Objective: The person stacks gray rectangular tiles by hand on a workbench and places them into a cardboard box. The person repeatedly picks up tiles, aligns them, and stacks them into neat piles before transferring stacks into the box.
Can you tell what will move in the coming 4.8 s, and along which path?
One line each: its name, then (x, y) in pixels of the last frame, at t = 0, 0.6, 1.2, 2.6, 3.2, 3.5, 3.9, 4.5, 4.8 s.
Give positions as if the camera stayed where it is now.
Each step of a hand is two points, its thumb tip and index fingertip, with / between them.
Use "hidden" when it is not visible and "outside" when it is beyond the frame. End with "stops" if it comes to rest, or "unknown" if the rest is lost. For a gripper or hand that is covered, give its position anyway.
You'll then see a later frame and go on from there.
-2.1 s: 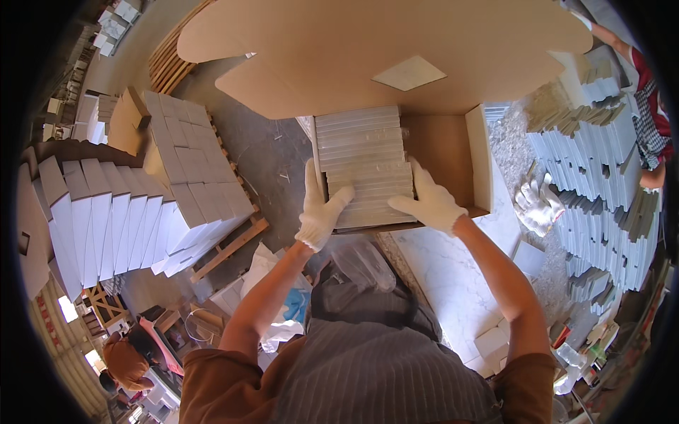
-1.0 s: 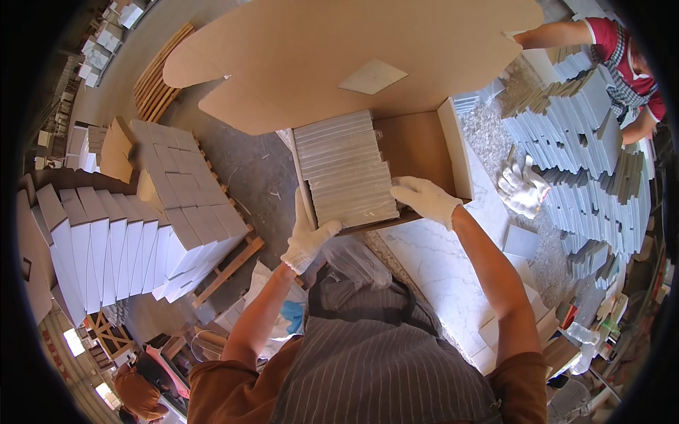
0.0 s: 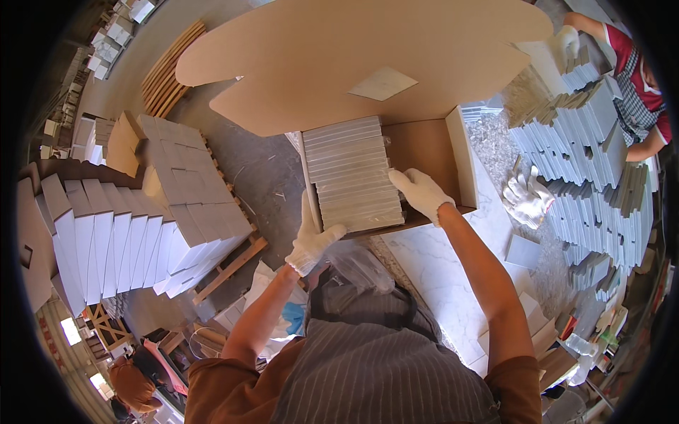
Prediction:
wrapped stack of gray tiles: (351, 176) (347, 173) (355, 172) (378, 182) (382, 193) stops
left hand: (346, 227)/(321, 184) (333, 196)/(317, 167) (349, 202)/(317, 176) (341, 144)/(363, 129) (335, 150)/(367, 140) (333, 150)/(370, 144) (340, 154)/(375, 151) (354, 164)/(384, 169) (361, 173)/(390, 178)
right hand: (392, 175)/(400, 177) (372, 179)/(377, 169) (388, 179)/(393, 161) (452, 248)/(468, 230) (465, 287)/(475, 275) stops

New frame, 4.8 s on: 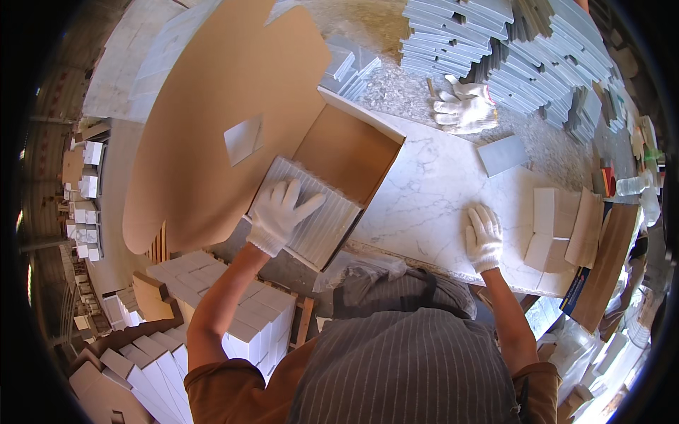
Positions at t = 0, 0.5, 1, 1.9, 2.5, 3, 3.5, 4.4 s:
wrapped stack of gray tiles: (312, 214) (312, 214) (312, 214) (312, 214) (312, 214) (312, 214) (293, 215) (297, 213)
left hand: (299, 207)/(321, 194) (313, 214)/(332, 202) (318, 217)/(337, 207) (369, 190)/(377, 173) (365, 193)/(370, 177) (281, 236)/(265, 240) (302, 236)/(277, 232) (287, 235)/(279, 228)
right hand: (472, 227)/(474, 210) (471, 227)/(473, 211) (471, 227)/(473, 211) (468, 227)/(470, 210) (468, 224)/(469, 209) (379, 211)/(374, 177) (347, 208)/(357, 194) (357, 219)/(364, 204)

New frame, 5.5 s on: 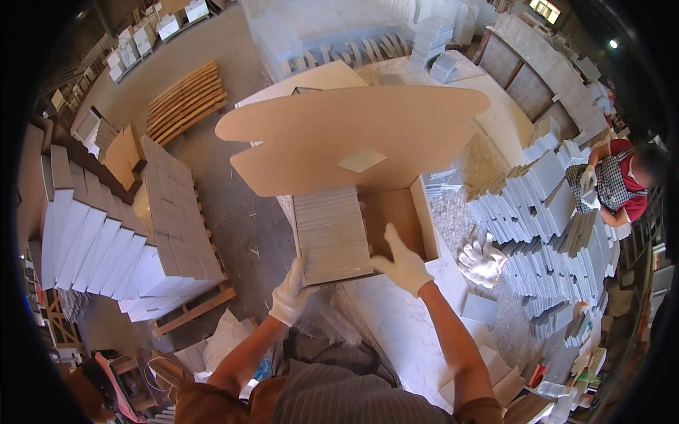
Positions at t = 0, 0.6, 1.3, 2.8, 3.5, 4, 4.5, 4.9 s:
wrapped stack of gray tiles: (332, 234) (329, 234) (343, 244) stops
clear plastic bag: (333, 321) (333, 321) (370, 336) (412, 363) (420, 347) (416, 353) (399, 353) (394, 360)
left hand: (314, 291)/(300, 257) (313, 291)/(302, 256) (359, 337)/(362, 323) (403, 322)/(401, 321) (415, 330)/(413, 329) (437, 313)/(442, 301) (428, 322)/(441, 322) (417, 319)/(421, 320)
right hand: (372, 261)/(391, 225) (348, 242)/(370, 218) (394, 334)/(390, 327) (424, 387)/(422, 383) (414, 359)/(432, 351) (395, 379)/(397, 381) (376, 380)/(377, 383) (378, 387)/(381, 394)

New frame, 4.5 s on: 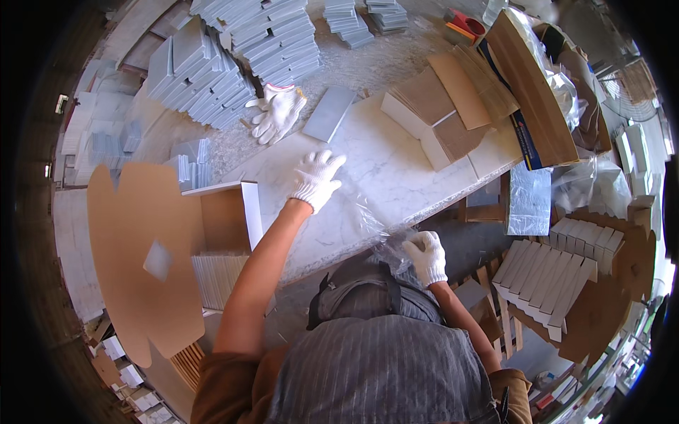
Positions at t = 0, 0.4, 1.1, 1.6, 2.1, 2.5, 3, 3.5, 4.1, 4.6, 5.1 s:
clear plastic bag: (368, 219) (371, 230) (372, 232) (373, 230) (371, 235) (366, 238) (377, 250) (384, 245) (351, 219) (373, 199) (362, 184)
left hand: (337, 181)/(339, 164) (327, 196)/(328, 192) (320, 221)/(322, 215) (321, 196)/(321, 192) (329, 226)/(331, 209) (319, 216)/(314, 214) (339, 257)/(340, 230) (366, 266)/(363, 246) (331, 183)/(328, 179) (357, 128)/(361, 126) (379, 229)/(363, 243)
right hand: (406, 246)/(412, 243) (414, 247)/(421, 247) (419, 248)/(419, 247) (426, 243)/(427, 239) (422, 247)/(427, 246) (422, 250)/(429, 248) (418, 247)/(422, 239) (416, 236)/(418, 235) (406, 250)/(410, 241) (406, 231)/(402, 234) (394, 226)/(391, 228)

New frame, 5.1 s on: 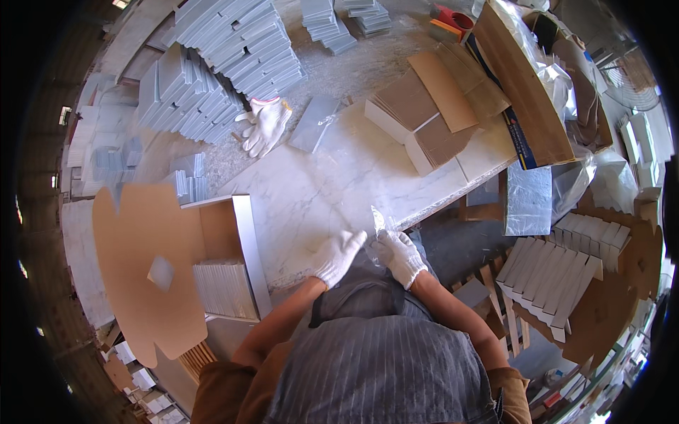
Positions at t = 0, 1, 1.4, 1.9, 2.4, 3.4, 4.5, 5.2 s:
clear plastic bag: (352, 191) (346, 204) (346, 204) (346, 224) (362, 228) (329, 179) (334, 184) (339, 173)
left hand: (367, 236)/(354, 249) (345, 240)/(345, 245) (338, 248)/(332, 242) (364, 193)/(363, 169) (382, 190)/(383, 166) (374, 205)/(383, 188) (352, 232)/(349, 218) (353, 202)/(349, 194)
right hand: (384, 233)/(381, 234) (380, 238)/(377, 234) (378, 237)/(381, 239) (384, 263)/(386, 264) (412, 286)/(417, 280) (374, 230)/(376, 215) (372, 214)/(365, 184) (379, 196)/(386, 180)

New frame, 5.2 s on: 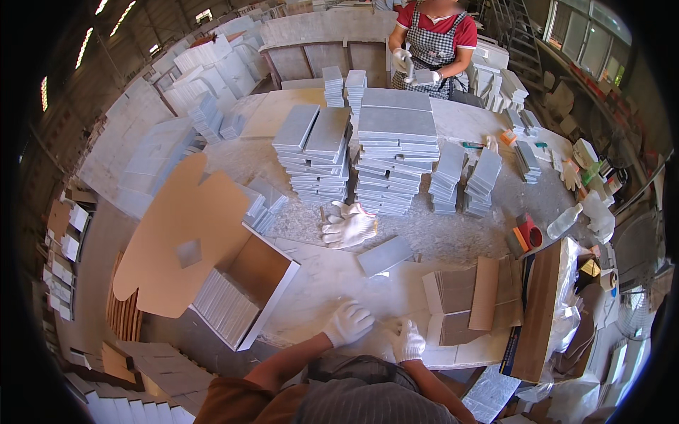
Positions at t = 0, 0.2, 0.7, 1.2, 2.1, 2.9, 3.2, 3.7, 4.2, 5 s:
clear plastic bag: (379, 305) (379, 305) (382, 307) (360, 300) stops
left hand: (369, 326)/(372, 320) (370, 326)/(372, 319) (376, 330)/(384, 321) (375, 332)/(380, 323) (347, 349)/(360, 342) (349, 348)/(360, 343) (348, 349)/(361, 343) (348, 348)/(362, 343) (263, 300)/(252, 285) (241, 303)/(227, 289)
right hand: (387, 332)/(400, 324) (386, 330)/(393, 329) (397, 334)/(403, 334) (383, 312)/(384, 294) (384, 313)/(387, 293) (380, 310)/(383, 289) (384, 314)/(386, 296) stops

